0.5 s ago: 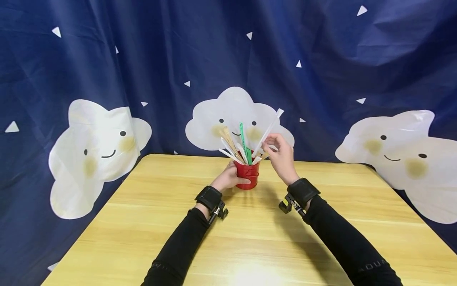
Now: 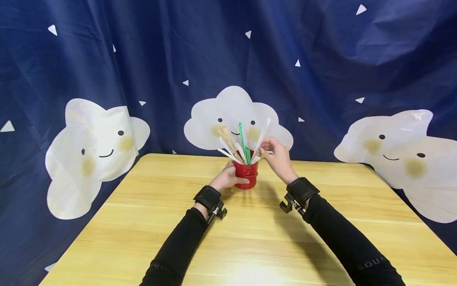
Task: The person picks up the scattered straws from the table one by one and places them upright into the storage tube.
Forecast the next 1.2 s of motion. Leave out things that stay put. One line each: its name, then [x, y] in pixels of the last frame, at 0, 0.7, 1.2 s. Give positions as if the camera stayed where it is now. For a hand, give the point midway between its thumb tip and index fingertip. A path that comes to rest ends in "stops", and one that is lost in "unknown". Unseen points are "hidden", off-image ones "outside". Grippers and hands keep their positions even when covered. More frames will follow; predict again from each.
white paper-wrapped straw: [261, 141] [260, 155] [260, 157]
right hand: [260, 147] [258, 154] [266, 160]

